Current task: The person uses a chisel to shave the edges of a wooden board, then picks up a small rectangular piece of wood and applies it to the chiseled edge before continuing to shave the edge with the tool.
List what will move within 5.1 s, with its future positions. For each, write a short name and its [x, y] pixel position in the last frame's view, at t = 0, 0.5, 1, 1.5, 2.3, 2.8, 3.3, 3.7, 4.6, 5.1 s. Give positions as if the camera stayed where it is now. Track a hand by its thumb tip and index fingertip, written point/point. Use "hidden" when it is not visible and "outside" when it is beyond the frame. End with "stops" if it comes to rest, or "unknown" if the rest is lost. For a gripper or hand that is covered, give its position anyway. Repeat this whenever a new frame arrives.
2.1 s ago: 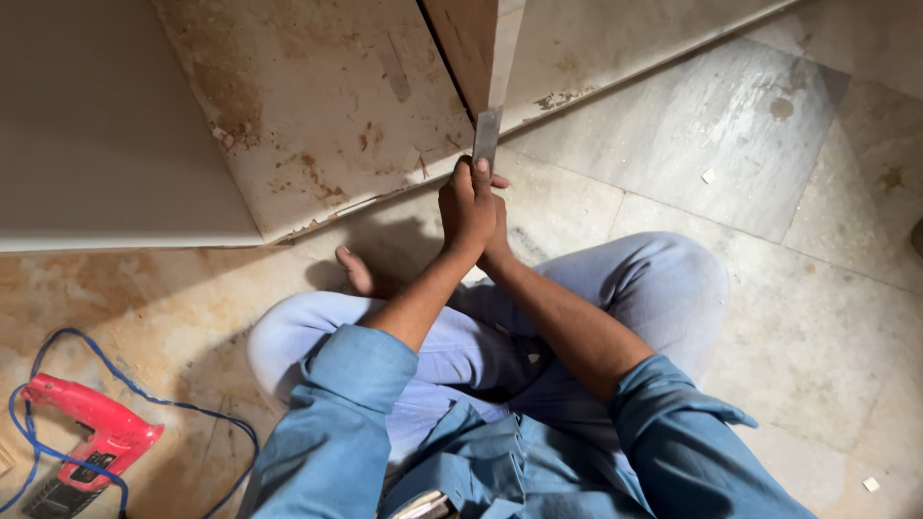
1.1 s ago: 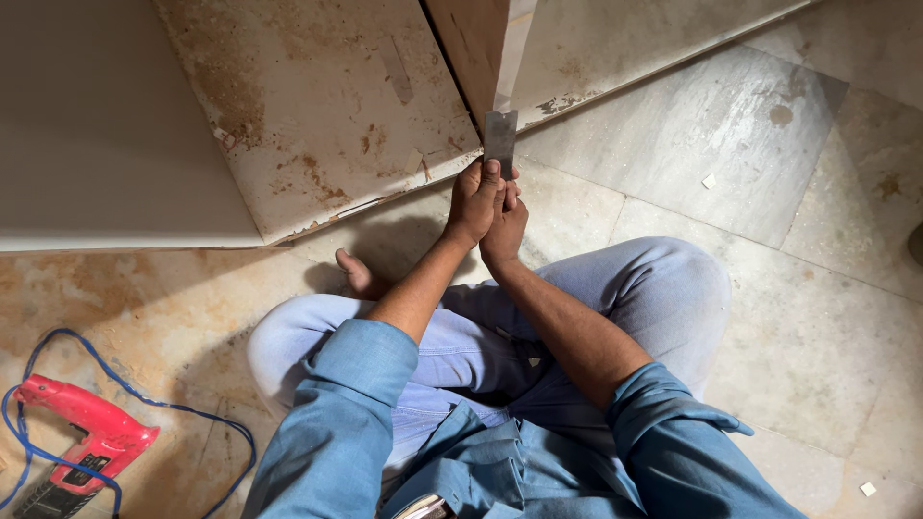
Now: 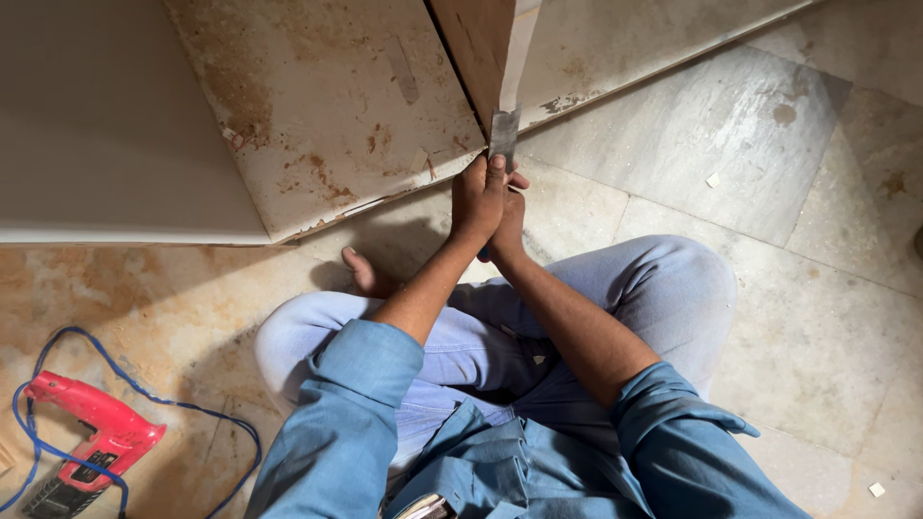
left hand: [501, 154]/[510, 169] [511, 154]/[501, 162] [502, 142]/[510, 158] [503, 145]/[513, 158] [509, 148]/[501, 156] [503, 146]/[514, 162] [506, 147]/[513, 161] [508, 150]/[502, 159] [505, 149]/[514, 160] [506, 147]/[512, 150]
right hand: [493, 180]/[474, 201] [500, 179]/[473, 183] [484, 180]/[470, 188] [478, 205]/[477, 193] [482, 214]/[478, 193] [485, 203]/[473, 201] stops

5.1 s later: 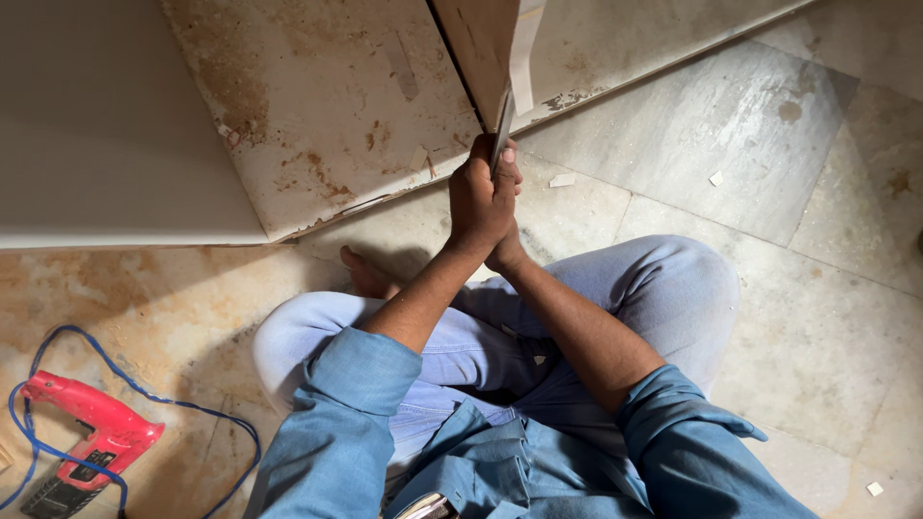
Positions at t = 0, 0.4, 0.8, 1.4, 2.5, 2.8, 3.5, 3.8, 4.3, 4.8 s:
wide steel chisel: [500, 137] [503, 135] [501, 130] [503, 130] [505, 128] [514, 126] [510, 122] [528, 126] [511, 119] [512, 125]
left hand: [508, 147]/[514, 149] [508, 151]/[505, 146] [509, 143]/[521, 147] [507, 142]/[499, 140] [511, 150]/[500, 146] [516, 156]/[497, 153] [523, 139]/[510, 134] [531, 141]/[525, 142] [511, 134]/[529, 142] [520, 143]/[528, 163]
right hand: [479, 203]/[467, 189] [482, 203]/[467, 196] [486, 195]/[475, 194] [471, 212]/[464, 192] [477, 207]/[469, 190] [485, 200]/[466, 198] [491, 215]/[468, 198] [492, 215]/[479, 191] [493, 202]/[472, 214] [493, 213]/[466, 225]

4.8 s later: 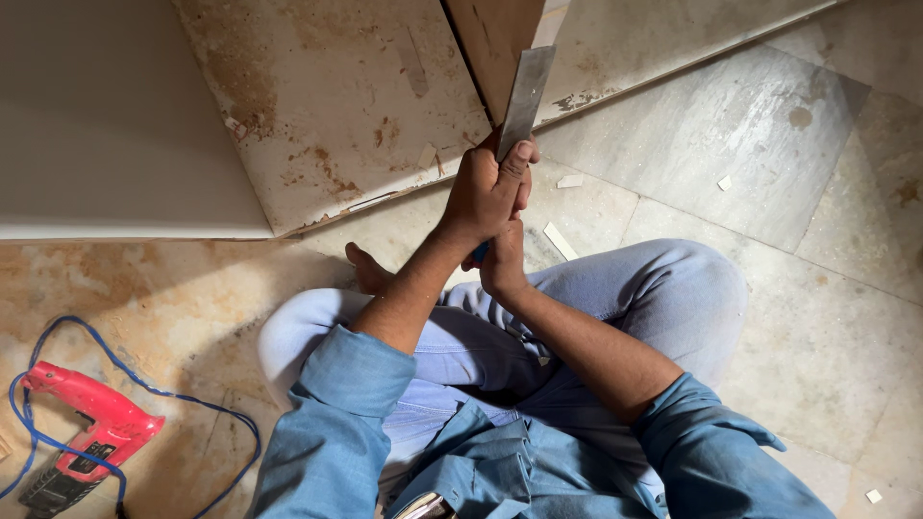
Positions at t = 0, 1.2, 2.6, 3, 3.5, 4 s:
wide steel chisel: [518, 125] [521, 121] [522, 120] [524, 122] [521, 120] [528, 108]
right hand: [498, 212]/[470, 225] [499, 212]/[471, 207] [506, 204]/[477, 227] [503, 203]/[481, 224] [503, 201]/[475, 223] [506, 205]/[478, 206]

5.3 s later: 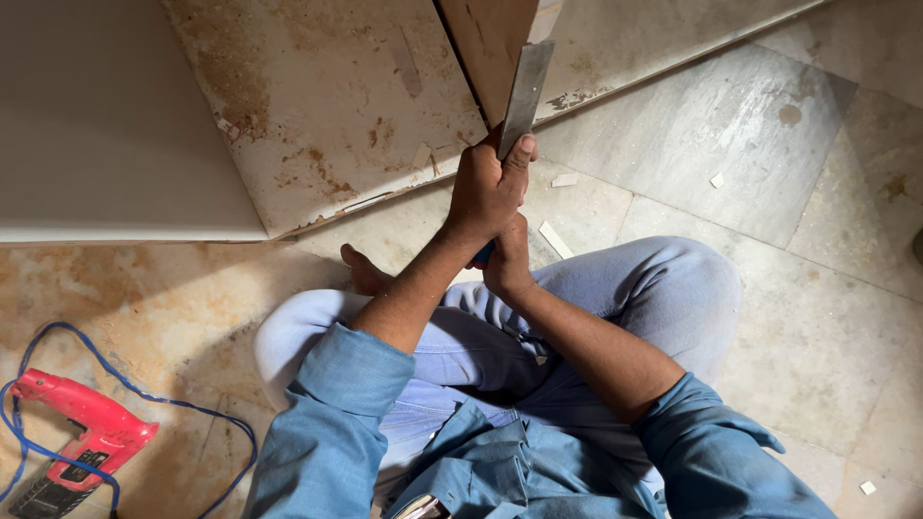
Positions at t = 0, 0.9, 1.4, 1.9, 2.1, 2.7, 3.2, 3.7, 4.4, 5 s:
wide steel chisel: [518, 123] [514, 118] [514, 120] [520, 104] [518, 121] [519, 122] [518, 123] [519, 122] [512, 121] [526, 124]
left hand: [533, 140]/[531, 163] [529, 138]/[530, 161] [530, 137]/[532, 158] [537, 127]/[526, 146] [534, 134]/[533, 155] [515, 144]/[535, 168] [516, 144]/[527, 173] [525, 142]/[527, 176] [514, 139]/[520, 174] [528, 137]/[529, 166]
right hand: [501, 213]/[471, 227] [497, 205]/[475, 221] [498, 206]/[473, 216] [501, 205]/[482, 190] [499, 205]/[473, 208] [506, 194]/[496, 201] [497, 199]/[489, 197] [497, 208]/[486, 202] [495, 198]/[483, 209] [496, 204]/[478, 197]

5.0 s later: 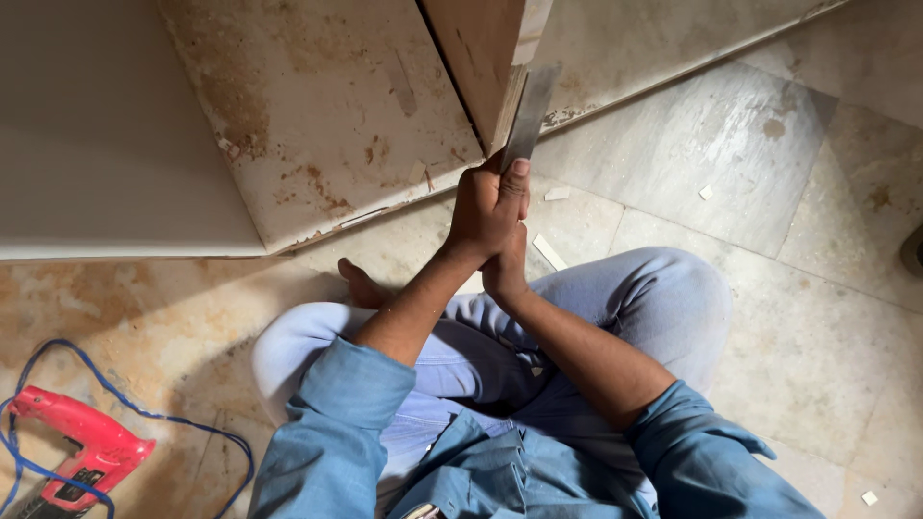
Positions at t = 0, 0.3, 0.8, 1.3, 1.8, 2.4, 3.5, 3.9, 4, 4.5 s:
left hand: [523, 156]/[524, 183] [515, 156]/[515, 193] [516, 158]/[514, 197] [513, 160]/[515, 197] [521, 160]/[514, 188] [508, 160]/[511, 197] [523, 165]/[513, 187] [516, 162]/[508, 213] stops
right hand: [493, 220]/[475, 213] [492, 220]/[476, 234] [500, 217]/[483, 229] [503, 219]/[475, 234] [497, 225]/[481, 203] [492, 226]/[472, 244] [493, 241]/[466, 223] [490, 231]/[467, 235] [491, 230]/[468, 238] [493, 221]/[468, 232]

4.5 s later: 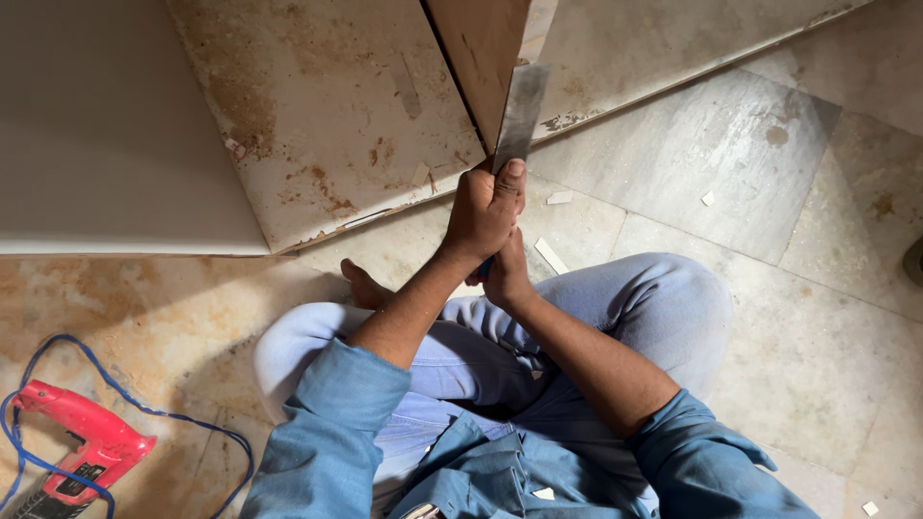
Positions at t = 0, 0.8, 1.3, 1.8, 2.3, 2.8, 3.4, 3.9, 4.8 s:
left hand: [517, 164]/[510, 214] [524, 161]/[516, 208] [524, 163]/[516, 207] [524, 162]/[523, 200] [523, 164]/[520, 204] [512, 159]/[530, 186] [507, 161]/[525, 200] [510, 157]/[528, 191] [509, 160]/[511, 195]
right hand: [494, 224]/[469, 235] [502, 225]/[478, 221] [502, 227]/[475, 224] [505, 219]/[487, 229] [502, 220]/[489, 210] [507, 219]/[480, 206] [506, 221]/[493, 236] [504, 217]/[489, 209] [507, 204]/[503, 210]

